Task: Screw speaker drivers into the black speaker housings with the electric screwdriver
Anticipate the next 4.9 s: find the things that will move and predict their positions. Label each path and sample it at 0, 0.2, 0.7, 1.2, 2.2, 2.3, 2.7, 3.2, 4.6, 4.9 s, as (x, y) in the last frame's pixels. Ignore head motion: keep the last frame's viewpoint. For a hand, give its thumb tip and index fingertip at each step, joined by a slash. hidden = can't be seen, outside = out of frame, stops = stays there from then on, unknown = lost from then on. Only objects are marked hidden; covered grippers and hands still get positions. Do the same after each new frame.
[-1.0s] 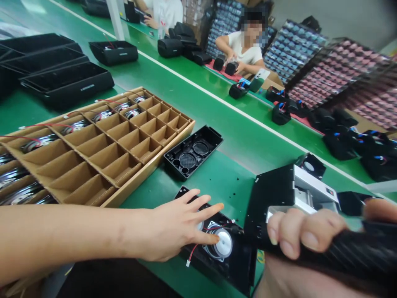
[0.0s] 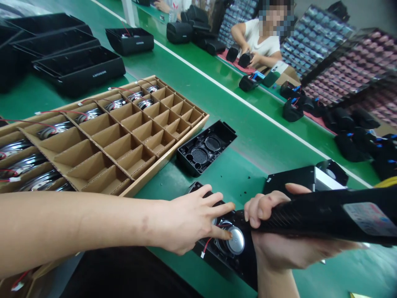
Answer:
black electric screwdriver: (323, 217) (324, 216) (370, 233) outside outside outside (357, 213) (336, 207) outside outside
left hand: (195, 246)/(233, 237) (194, 248)/(231, 237) (195, 245)/(233, 238) (194, 252)/(243, 242) (199, 232)/(210, 216) (199, 233)/(209, 217) (202, 232)/(209, 218) (204, 232)/(209, 218) (181, 237)/(216, 215) (170, 220)/(210, 218)
right hand: outside/(289, 187) (384, 264)/(277, 190) outside/(323, 191) unknown

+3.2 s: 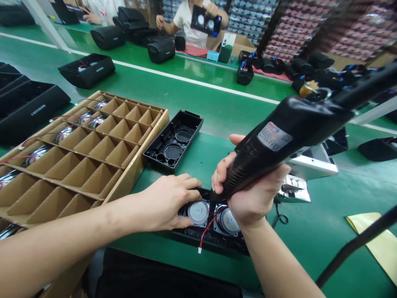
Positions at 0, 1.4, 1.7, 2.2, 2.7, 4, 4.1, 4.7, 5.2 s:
black electric screwdriver: (270, 147) outside outside outside (346, 171) (234, 159) (235, 159) outside hidden
left hand: (193, 220)/(196, 205) (172, 234)/(199, 201) (157, 223)/(195, 205) (169, 232)/(203, 213) (163, 250)/(204, 210) (175, 233)/(206, 210) (176, 233)/(206, 210) (171, 238)/(201, 211) (220, 277)/(244, 229)

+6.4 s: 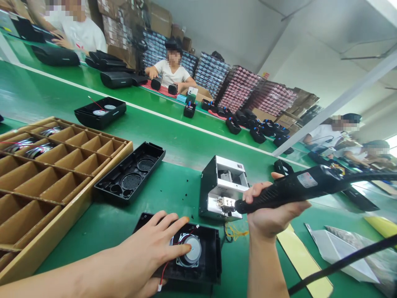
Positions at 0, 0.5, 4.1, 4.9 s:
black electric screwdriver: (290, 189) (299, 201) (287, 195) (249, 226)
left hand: (161, 284)/(190, 252) (164, 283)/(187, 252) (171, 246)/(180, 243) (172, 262)/(182, 244)
right hand: (321, 207)/(271, 177) (340, 224)/(279, 179) (327, 204)/(277, 173) unknown

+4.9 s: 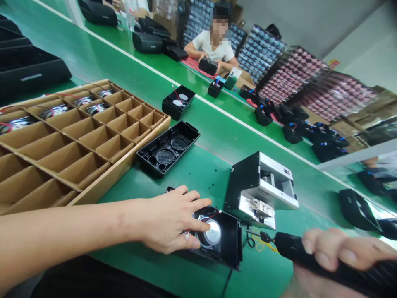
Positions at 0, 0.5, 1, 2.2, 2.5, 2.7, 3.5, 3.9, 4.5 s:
black electric screwdriver: (317, 252) (270, 266) (261, 254) (361, 243) (386, 241) outside outside outside (370, 211)
left hand: (199, 247)/(208, 232) (185, 261)/(207, 230) (186, 257)/(208, 229) (201, 265)/(206, 233) (188, 217)/(197, 227) (180, 213)/(193, 228) (164, 262)/(195, 224) (156, 252)/(195, 225) (158, 253)/(194, 223)

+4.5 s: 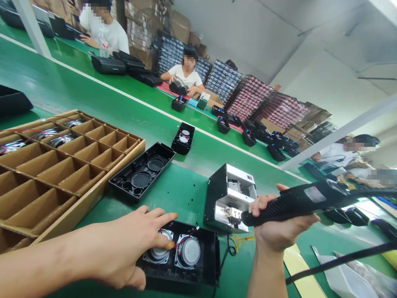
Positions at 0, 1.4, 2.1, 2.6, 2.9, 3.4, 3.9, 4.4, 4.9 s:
black electric screwdriver: (295, 201) (310, 224) (310, 214) (300, 212) (274, 224) (221, 248) (216, 242) (209, 264) (211, 269)
left hand: (133, 289)/(173, 245) (133, 284)/(172, 245) (130, 274)/(170, 244) (127, 271)/(170, 244) (121, 283)/(172, 243) (135, 280)/(173, 248) (137, 281)/(173, 247) (132, 287)/(171, 249) (132, 289)/(170, 251)
right hand: (329, 222)/(276, 187) (359, 266)/(287, 206) (351, 243)/(287, 196) (339, 239)/(279, 195) unknown

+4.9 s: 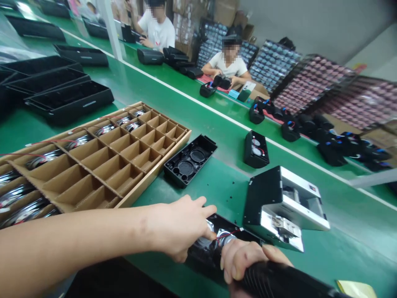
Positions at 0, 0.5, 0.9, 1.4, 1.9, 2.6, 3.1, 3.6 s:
black electric screwdriver: (276, 280) outside outside outside (356, 288) (257, 226) (251, 226) (253, 224)
left hand: (183, 261)/(213, 240) (178, 251)/(215, 230) (175, 249)/(213, 228) (175, 249)/(213, 228) (175, 255)/(215, 228) (175, 247)/(212, 232) (176, 247)/(211, 232) (175, 246)/(209, 231)

